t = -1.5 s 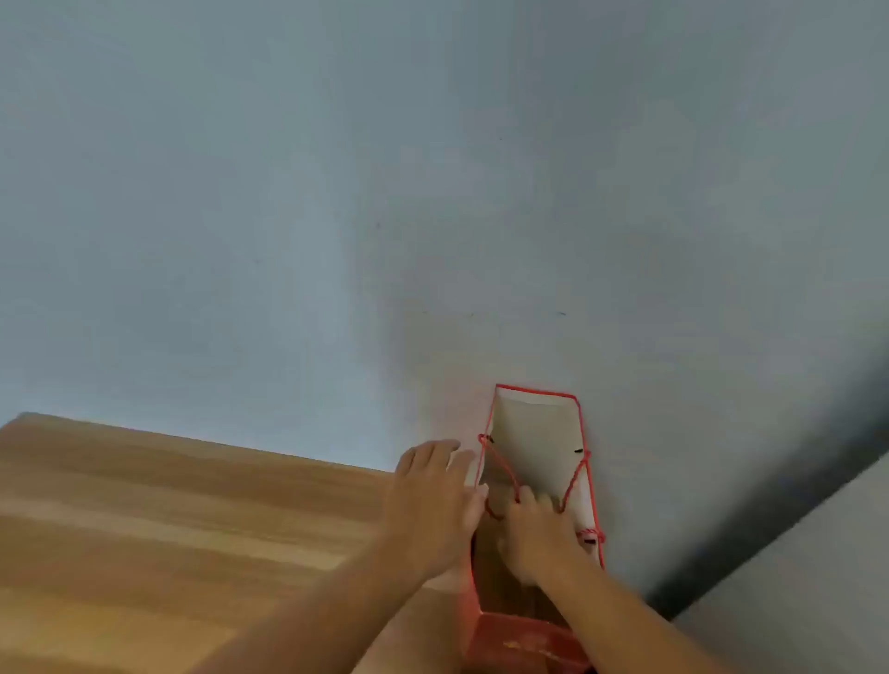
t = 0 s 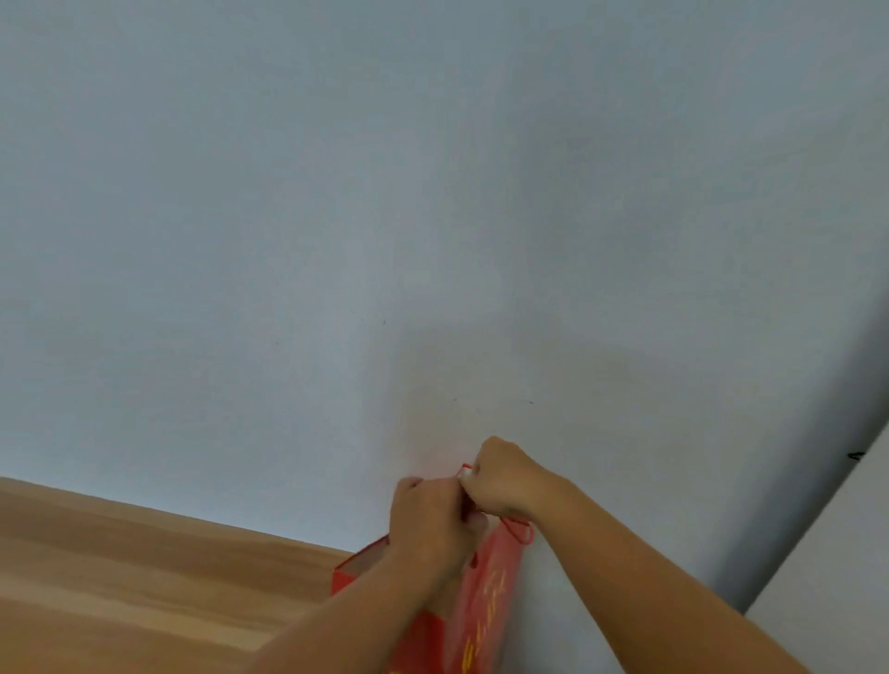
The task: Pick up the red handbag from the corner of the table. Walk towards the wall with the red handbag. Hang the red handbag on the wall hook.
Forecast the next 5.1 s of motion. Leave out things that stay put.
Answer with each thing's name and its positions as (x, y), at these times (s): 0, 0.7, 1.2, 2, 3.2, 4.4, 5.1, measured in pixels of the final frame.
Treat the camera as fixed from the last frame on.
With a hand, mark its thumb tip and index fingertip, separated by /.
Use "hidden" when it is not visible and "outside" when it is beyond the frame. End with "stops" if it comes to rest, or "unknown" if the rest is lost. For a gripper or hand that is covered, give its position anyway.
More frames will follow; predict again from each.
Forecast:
red paper gift bag: (451, 605) (257, 666) outside hidden hidden outside outside
left hand: (469, 510)/(460, 521) (226, 511)/(236, 504) outside unknown
right hand: (476, 484)/(481, 489) (287, 499)/(306, 511) outside unknown

